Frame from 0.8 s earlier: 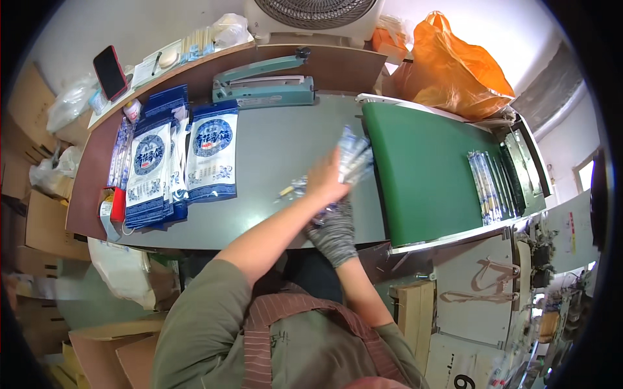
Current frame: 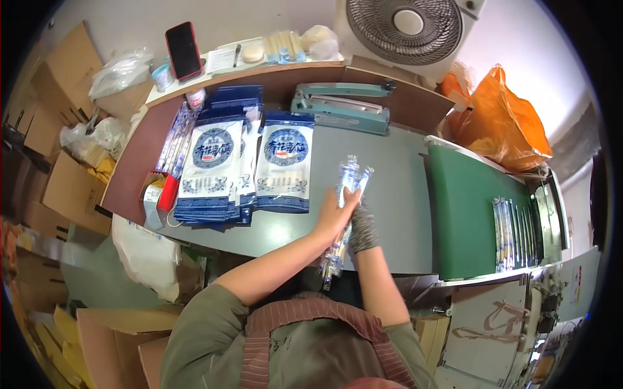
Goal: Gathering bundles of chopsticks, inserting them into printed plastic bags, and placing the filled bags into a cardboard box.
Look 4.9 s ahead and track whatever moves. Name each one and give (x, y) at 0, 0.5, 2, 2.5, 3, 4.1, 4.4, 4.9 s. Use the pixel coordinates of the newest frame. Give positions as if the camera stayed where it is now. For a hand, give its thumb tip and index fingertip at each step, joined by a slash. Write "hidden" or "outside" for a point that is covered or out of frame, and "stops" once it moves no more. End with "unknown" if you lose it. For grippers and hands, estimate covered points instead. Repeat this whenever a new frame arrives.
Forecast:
bundle of wrapped chopsticks: (344, 216) (368, 193) (337, 286) (336, 272) (323, 288) hidden hidden hidden
blue and white printed plastic bag: (211, 163) (211, 163) (272, 167) (297, 200) (329, 230) (342, 116) (300, 155) (278, 158)
left hand: (364, 195)/(336, 183) (371, 234)/(372, 193) (299, 211)/(302, 205) (328, 239)/(333, 230) (321, 303)/(329, 299) (320, 88)/(307, 45) (282, 177)/(298, 168) (418, 259)/(426, 240)
right hand: (375, 189)/(361, 184) (346, 221)/(374, 169) (342, 246)/(341, 246) (335, 238)/(332, 236) (322, 321)/(324, 305) (353, 55)/(345, 53) (342, 201)/(330, 186) (493, 240)/(502, 233)

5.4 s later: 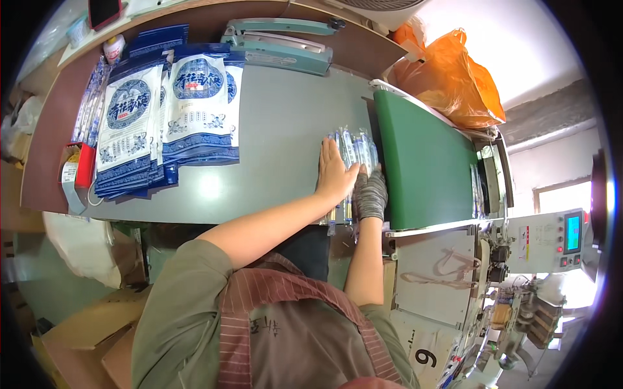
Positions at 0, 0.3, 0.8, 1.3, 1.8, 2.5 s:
bundle of wrapped chopsticks: (350, 175) (327, 141) (317, 148) (233, 250) (224, 262) (382, 271)
blue and white printed plastic bag: (128, 122) (128, 122) (128, 122) (128, 122) (124, 123) (310, 154)
left hand: (356, 163)/(329, 139) (356, 142)/(326, 117) (322, 187)/(325, 136) (151, 154)/(141, 152) (129, 159)/(125, 155) (270, 192)/(278, 187)
right hand: (364, 165)/(383, 164) (336, 136)/(327, 132) (312, 152)/(347, 102) (267, 180)/(265, 181) (257, 187)/(257, 184) (287, 195)/(282, 187)

